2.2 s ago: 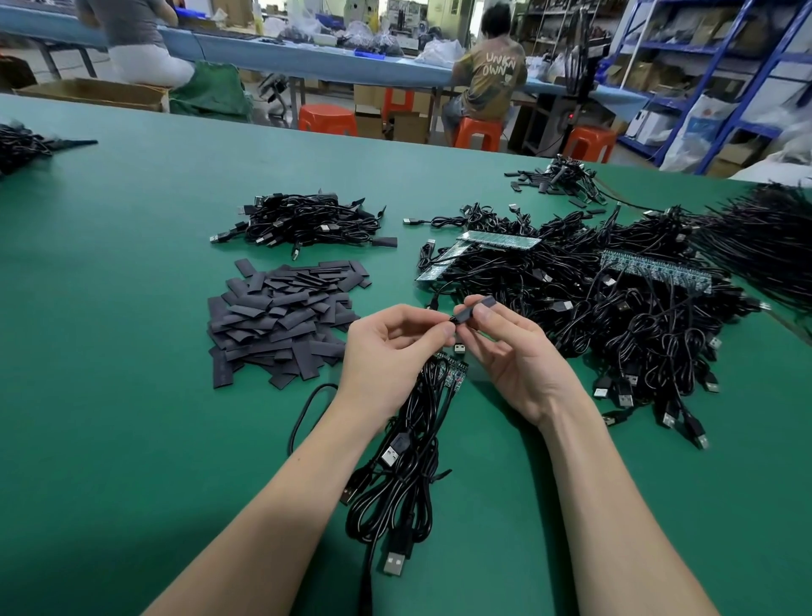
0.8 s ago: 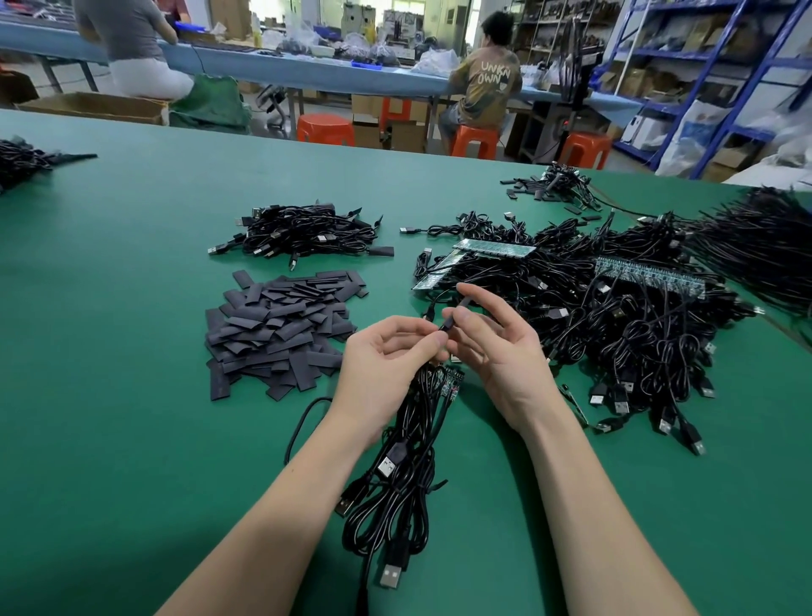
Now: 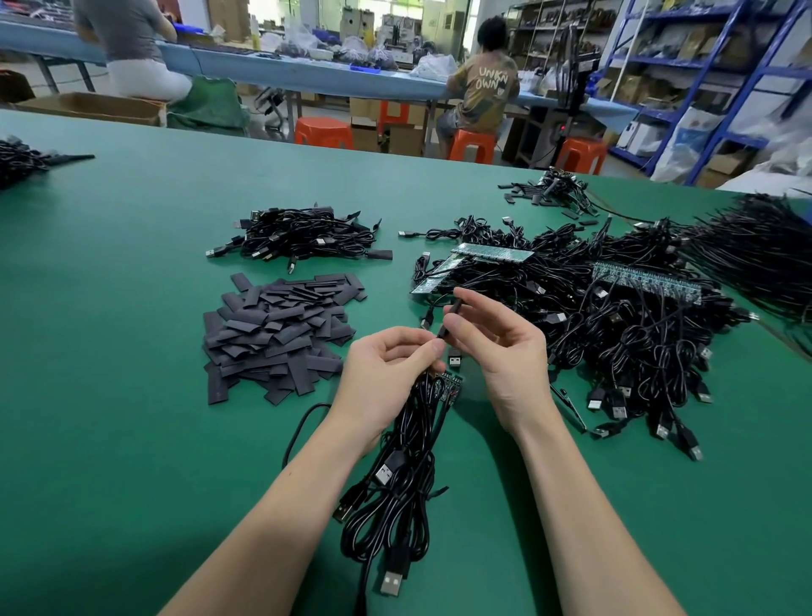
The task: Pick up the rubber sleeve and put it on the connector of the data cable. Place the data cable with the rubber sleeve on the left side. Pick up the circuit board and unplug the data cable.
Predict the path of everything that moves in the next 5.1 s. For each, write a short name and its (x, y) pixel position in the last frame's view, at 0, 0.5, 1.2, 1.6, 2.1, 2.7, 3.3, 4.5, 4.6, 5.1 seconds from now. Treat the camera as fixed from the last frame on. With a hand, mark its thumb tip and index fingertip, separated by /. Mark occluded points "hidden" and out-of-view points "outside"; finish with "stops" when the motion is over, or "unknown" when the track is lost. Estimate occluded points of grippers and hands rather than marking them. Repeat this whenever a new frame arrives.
dark gray rubber sleeve: (450, 318) (447, 315) (452, 316) (482, 296) (433, 200) (380, 234) stops
black USB data cable: (406, 433) (407, 434) (409, 429) (448, 378) (391, 232) (352, 231) (323, 224) stops
small green circuit board with cables: (448, 386) (448, 386) (448, 386) (448, 386) (448, 386) (448, 386) (442, 378) (420, 358) (424, 365) (427, 381)
black USB data cable: hidden hidden hidden hidden hidden hidden hidden (411, 480) (403, 468) (384, 469)
left hand: (441, 344)/(440, 344) (438, 343)/(439, 342) (440, 342)/(441, 342) (470, 366)/(457, 338) (393, 242)/(395, 227) (358, 239)/(350, 221) (444, 390)/(424, 357) (444, 356)/(438, 336) (425, 333)/(441, 326) (415, 337)/(429, 355)
right hand: (445, 322)/(458, 288) (442, 318)/(447, 287) (453, 309)/(466, 278) (486, 288)/(494, 274) (459, 311)/(462, 300) (430, 323)/(423, 323) (443, 366)/(444, 357) (464, 303)/(463, 295) (449, 304)/(450, 298) (363, 289)/(354, 289)

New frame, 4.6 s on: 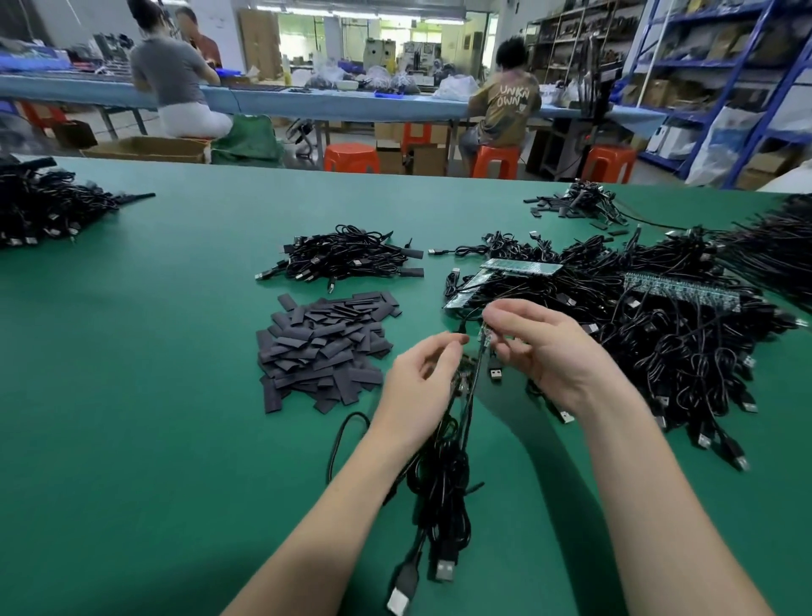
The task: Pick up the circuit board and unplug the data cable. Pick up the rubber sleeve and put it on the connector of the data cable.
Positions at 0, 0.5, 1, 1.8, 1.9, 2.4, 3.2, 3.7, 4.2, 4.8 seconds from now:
small green circuit board with cables: (462, 375) (465, 391) stops
black USB data cable: (444, 472) (425, 474) (423, 471) (414, 466) (411, 468) stops
dark gray rubber sleeve: hidden hidden hidden (452, 291) (454, 294) (466, 360) (459, 357) (464, 333) (496, 312) (498, 318)
left hand: (461, 345)/(475, 338) (450, 349)/(465, 366) (425, 370)/(440, 365) (445, 344)/(456, 349) (447, 348)/(453, 349) (448, 352)/(453, 353) (443, 349)/(450, 350) (442, 348)/(449, 349) (448, 352)/(454, 354) (453, 356)/(459, 355)
right hand: (483, 317)/(483, 312) (402, 305)/(393, 306) (383, 343)/(373, 339) (445, 310)/(447, 303) (453, 313)/(453, 306) (489, 323)/(484, 318) (466, 361)/(461, 355) (466, 348)/(465, 348) (481, 326)/(476, 309) (484, 325)/(483, 312)

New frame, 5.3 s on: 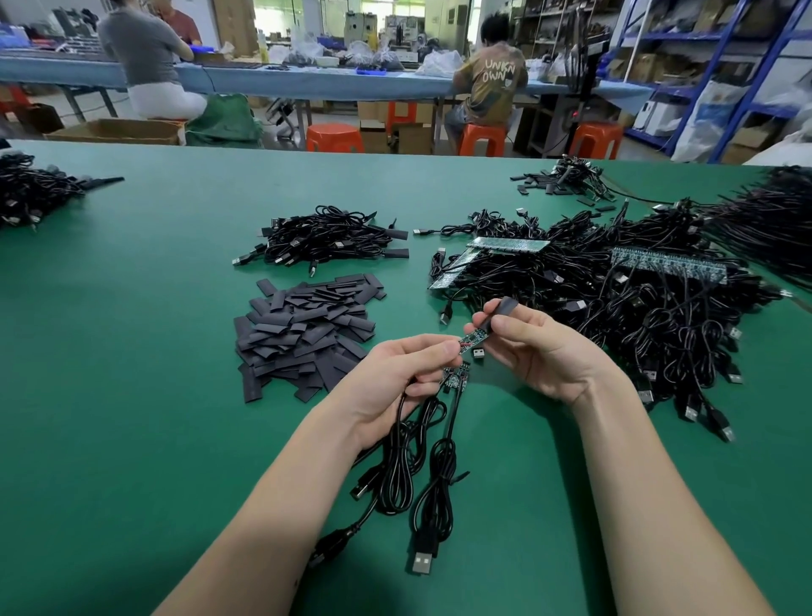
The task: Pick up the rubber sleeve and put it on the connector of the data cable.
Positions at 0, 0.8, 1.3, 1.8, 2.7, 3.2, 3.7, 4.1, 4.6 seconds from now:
dark gray rubber sleeve: (500, 312) (475, 315) (471, 311) (463, 319) stops
left hand: (456, 354)/(465, 350) (448, 340)/(445, 333) (447, 343)/(444, 340) (449, 345)/(435, 340) (452, 346)/(447, 338) (450, 344)/(447, 340) (450, 341)/(445, 335) stops
right hand: (501, 330)/(483, 309) (466, 332)/(457, 313) (466, 323)/(456, 307) (457, 333)/(447, 320) (457, 331)/(447, 324) (455, 327)/(447, 320) (456, 331)/(446, 318) (460, 335)/(450, 318) (459, 337)/(448, 323)

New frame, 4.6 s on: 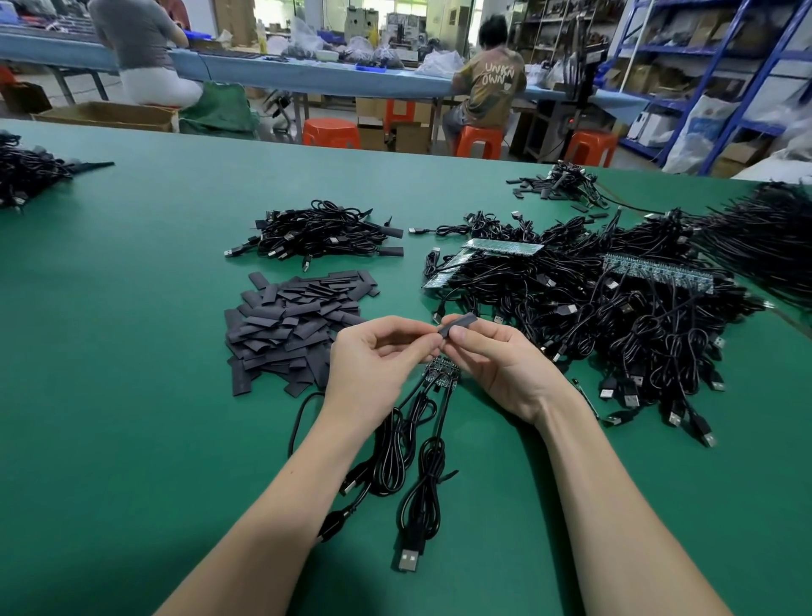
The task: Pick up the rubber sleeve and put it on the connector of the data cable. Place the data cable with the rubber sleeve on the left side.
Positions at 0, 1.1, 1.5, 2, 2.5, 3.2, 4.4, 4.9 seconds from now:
small green circuit board with cables: (443, 371) (443, 371) (443, 371) (443, 371) (443, 371) (426, 307) (452, 357) (449, 301)
black USB data cable: (388, 453) (390, 448) (390, 449) (397, 423) (395, 402) (381, 255) (326, 224) (326, 224)
dark gray rubber sleeve: (457, 325) (442, 311) (439, 313) (463, 303) (478, 293) (438, 214) (375, 259) (375, 259)
black USB data cable: (422, 492) (422, 492) (422, 492) (422, 492) (422, 492) (420, 391) (404, 479) (427, 435)
left hand: (439, 341)/(438, 331) (429, 337)/(426, 332) (429, 336)/(428, 333) (443, 354)/(434, 357) (430, 334)/(443, 345) (408, 231)/(413, 237) (447, 284)/(452, 300) (427, 313)/(435, 318)
right hand: (451, 337)/(441, 323) (441, 310)/(446, 284) (442, 311)/(444, 289) (466, 293)/(475, 274) (478, 287)/(485, 274) (411, 325)/(421, 295) (442, 349)/(426, 322) (452, 317)/(451, 308)

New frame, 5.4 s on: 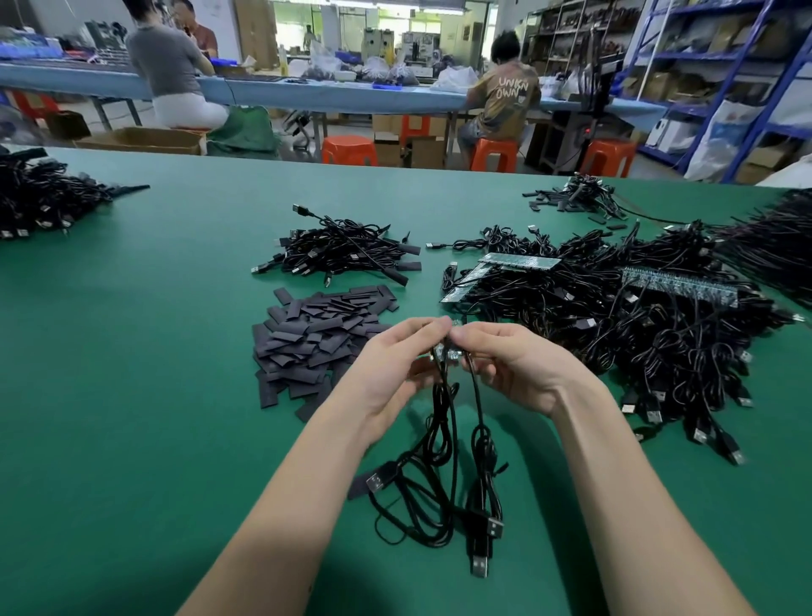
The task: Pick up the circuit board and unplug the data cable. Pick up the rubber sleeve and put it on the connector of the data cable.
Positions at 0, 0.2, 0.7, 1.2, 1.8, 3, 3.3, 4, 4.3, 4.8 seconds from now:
small green circuit board with cables: (448, 344) (445, 347) (438, 352) (427, 352) hidden (471, 408) stops
black USB data cable: (482, 480) (484, 483) (481, 496) (475, 488) (469, 442) (459, 446) (449, 449) (451, 451) (446, 463) (444, 467)
dark gray rubber sleeve: hidden hidden hidden hidden hidden (468, 296) (472, 311) (473, 312) (484, 326) (482, 331)
left hand: (449, 328)/(457, 331) (443, 339)/(456, 337) (442, 346)/(452, 341) (440, 336)/(448, 333) (431, 329)/(451, 338) (431, 335)/(440, 333) (434, 337)/(437, 338) (440, 343)/(444, 343) (448, 355)/(455, 357) (448, 354)/(449, 354)
right hand: (450, 334)/(444, 338) (443, 343)/(438, 343) (439, 352)/(433, 346) (462, 350)/(445, 339) (434, 315)/(446, 316) (467, 311)/(461, 288) (474, 320)/(469, 298) (474, 320)/(468, 303) (487, 335)/(477, 315) (485, 345)/(476, 320)

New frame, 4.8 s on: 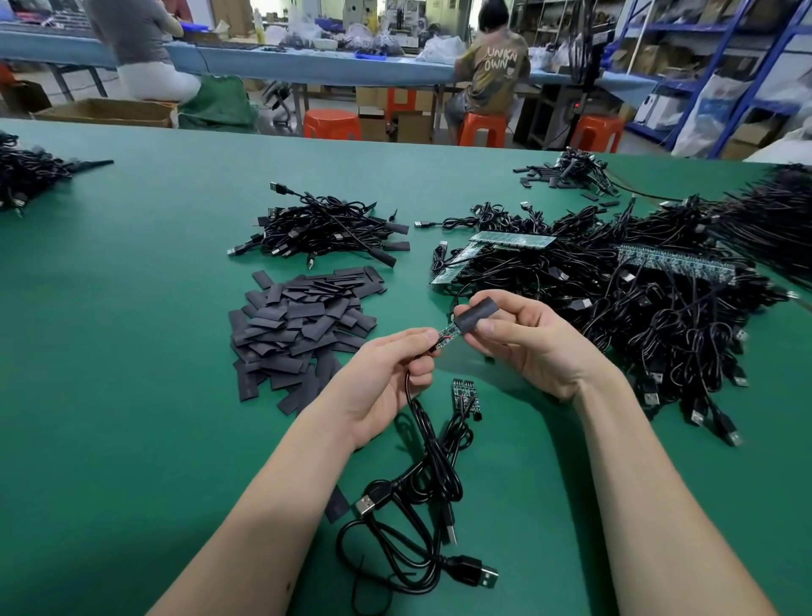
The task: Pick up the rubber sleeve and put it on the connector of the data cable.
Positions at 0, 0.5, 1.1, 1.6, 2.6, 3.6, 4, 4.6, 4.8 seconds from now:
black USB data cable: (438, 464) (444, 458) (433, 452) (433, 454) (425, 456) stops
dark gray rubber sleeve: (476, 315) (467, 314) (478, 318) (474, 316) (462, 325) stops
left hand: (440, 340)/(441, 340) (440, 328)/(436, 328) (444, 338)/(450, 332) (446, 344)/(452, 327) (445, 349)/(439, 346) stops
right hand: (479, 330)/(470, 304) (466, 327)/(454, 307) (475, 328)/(469, 309) (471, 324)/(466, 308) (460, 336)/(448, 323) (453, 340)/(444, 330) (460, 331)/(447, 319) (461, 333)/(451, 319) (458, 337)/(449, 322)

